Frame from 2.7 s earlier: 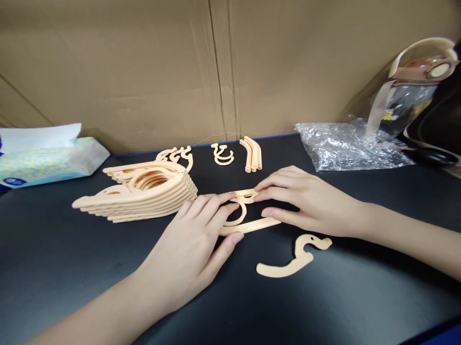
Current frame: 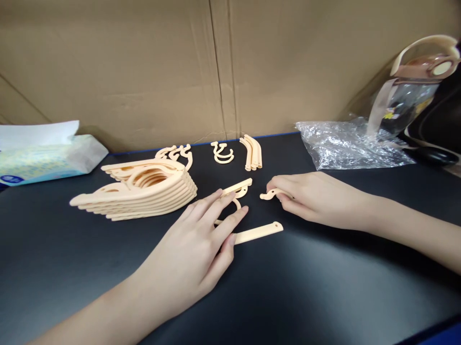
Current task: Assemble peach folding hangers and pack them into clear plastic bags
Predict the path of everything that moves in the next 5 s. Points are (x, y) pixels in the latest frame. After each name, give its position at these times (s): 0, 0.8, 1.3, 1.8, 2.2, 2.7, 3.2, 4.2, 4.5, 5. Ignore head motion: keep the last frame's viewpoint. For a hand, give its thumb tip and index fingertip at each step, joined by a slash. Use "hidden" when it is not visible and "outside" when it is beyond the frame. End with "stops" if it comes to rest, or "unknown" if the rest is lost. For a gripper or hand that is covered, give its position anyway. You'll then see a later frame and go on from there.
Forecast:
peach folding hanger: (235, 220) (232, 218) (233, 216) (233, 213) (233, 211) (234, 211) stops
peach hanger end piece: (282, 194) (284, 186) (284, 184) (285, 194) (285, 194) (286, 197) (288, 200) (285, 208) (284, 210) (288, 212)
left hand: (228, 232)/(249, 210) (234, 236)/(254, 221) (235, 232)/(233, 237) (232, 229)/(233, 232) (232, 227)/(233, 232) (233, 228)/(234, 233) (233, 229)/(237, 236) (236, 233)/(237, 241) (236, 234)/(238, 241) (236, 233)/(241, 237)
right hand: (280, 195)/(277, 204) (282, 187)/(275, 194) (280, 183)/(269, 188) (278, 205)/(286, 214) (262, 212)/(288, 215) (263, 210)/(293, 215) (266, 213)/(287, 217) (272, 217)/(288, 211) stops

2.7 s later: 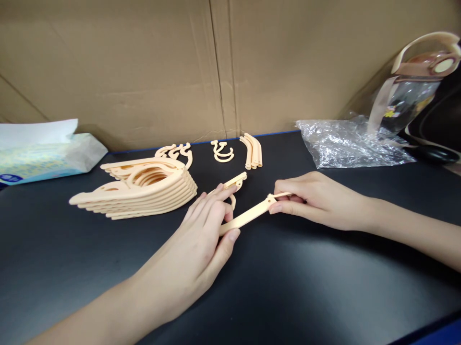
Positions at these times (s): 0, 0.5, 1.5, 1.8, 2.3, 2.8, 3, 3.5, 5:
peach hanger end piece: (286, 195) (288, 197) (284, 206) (284, 208) (288, 210) (289, 211) (289, 213) (292, 213) (266, 208)
left hand: (233, 225)/(234, 231) (233, 227)/(237, 234) (235, 231)/(237, 239) (235, 232)/(238, 239) (236, 231)/(241, 234) (235, 231)/(240, 234) (236, 232)/(241, 235) (240, 232)/(238, 235) (239, 230)/(233, 189)
right hand: (263, 207)/(293, 213) (267, 210)/(287, 215) (272, 215)/(288, 209) (272, 214)/(290, 211) (271, 213)/(286, 212) (269, 213)/(287, 215) (270, 212)/(289, 217) (276, 216)/(292, 221) (271, 216)/(261, 215)

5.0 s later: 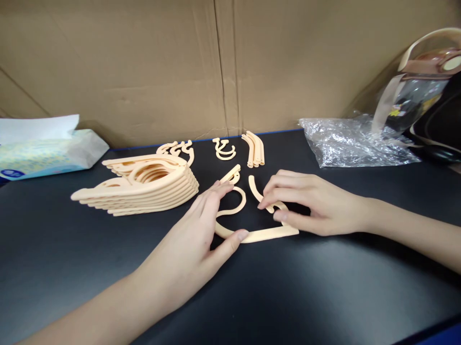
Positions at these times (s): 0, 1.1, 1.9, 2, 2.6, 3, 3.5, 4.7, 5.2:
peach folding hanger: (239, 211) (240, 218) (240, 218) (241, 218) (247, 216) (249, 218) (261, 221) (240, 229) (248, 240)
peach hanger end piece: (269, 206) (251, 227) (260, 229) (260, 230) (262, 213) (262, 206) (238, 218) (226, 243) (235, 252)
left hand: (242, 228)/(236, 186) (243, 230)/(233, 187) (241, 232)/(235, 191) (241, 232)/(236, 190) (240, 230)/(237, 193) (230, 213)/(237, 196) (247, 228)/(245, 201) (262, 258)/(246, 195) (258, 262)/(253, 203)
right hand: (274, 214)/(264, 214) (272, 233)/(256, 240) (275, 235)/(248, 243) (275, 234)/(251, 239) (267, 220)/(255, 212) (271, 210)/(257, 200) (263, 213)/(255, 202) (263, 227)/(280, 227) (283, 216)/(289, 240)

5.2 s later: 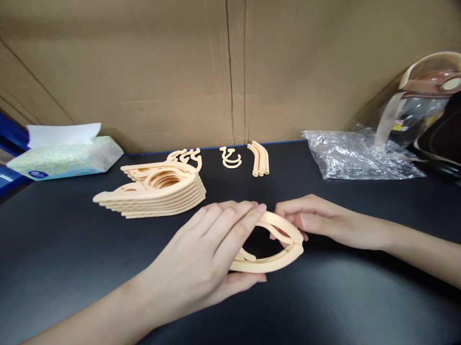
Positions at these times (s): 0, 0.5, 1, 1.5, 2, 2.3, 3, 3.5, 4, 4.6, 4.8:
peach folding hanger: (256, 245) (162, 174) (150, 175) (151, 175) (150, 177) stops
left hand: (264, 266)/(260, 211) (174, 198)/(184, 146) (162, 185)/(165, 155) (162, 187)/(164, 157) (149, 203)/(154, 152) (142, 195)/(148, 153) (142, 196)/(147, 145) (241, 246)/(259, 215) (239, 250)/(254, 218) (234, 253)/(248, 221) (235, 252)/(248, 221)
right hand: (289, 224)/(293, 247) (286, 187)/(272, 226) (284, 192)/(272, 227) (281, 195)/(275, 227) (279, 199)/(274, 228) (279, 200)/(275, 229) (279, 200)/(275, 229) (280, 201)/(277, 228) (271, 196)/(276, 210) (254, 148)/(261, 142) (257, 151)/(260, 144)

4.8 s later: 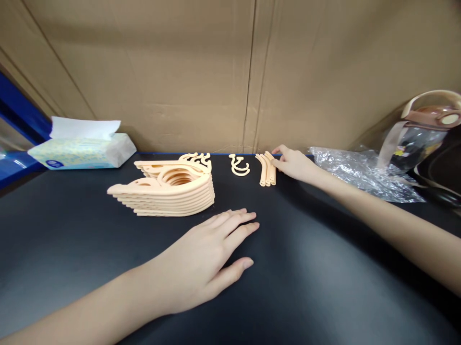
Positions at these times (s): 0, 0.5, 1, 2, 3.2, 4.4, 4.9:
pair of curved peach hanger arms: (272, 168) (278, 166) (280, 174) (285, 194) (279, 249) (278, 259) (279, 259)
peach hanger hook: (238, 172) (238, 172) (238, 172) (238, 172) (238, 172) (238, 172) (244, 211)
left hand: (248, 258)/(260, 229) (249, 258)/(261, 229) (250, 259)/(262, 230) (242, 240)/(255, 211) (255, 262)/(261, 249) (258, 278)/(263, 260) (262, 274)/(259, 264)

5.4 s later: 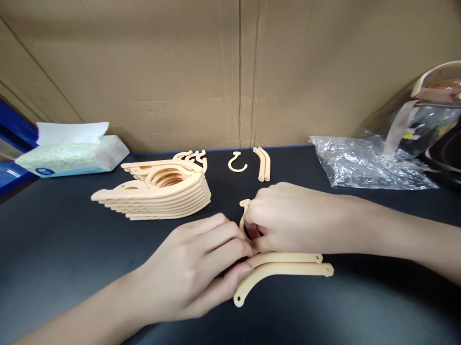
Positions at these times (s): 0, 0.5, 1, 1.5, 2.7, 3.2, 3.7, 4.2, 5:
peach hanger hook: (243, 228) (247, 238) stops
pair of peach hanger end pieces: (200, 157) (200, 157) (206, 161) (211, 165) hidden (220, 150) (271, 192) (294, 205) (297, 215)
pair of peach hanger end pieces: (183, 155) (183, 155) (176, 156) (197, 157) (204, 161) stops
left hand: (245, 259)/(255, 262) (243, 255)/(256, 261) (242, 255)/(255, 257) (241, 261)/(254, 262) (242, 261)/(254, 265) (241, 266)/(251, 269) (243, 268)/(252, 271) (246, 259)/(256, 264) (248, 258)/(257, 263)
right hand: (259, 241)/(276, 250) (240, 184)/(244, 189) (181, 162)/(170, 166) (219, 167)/(190, 170) unknown

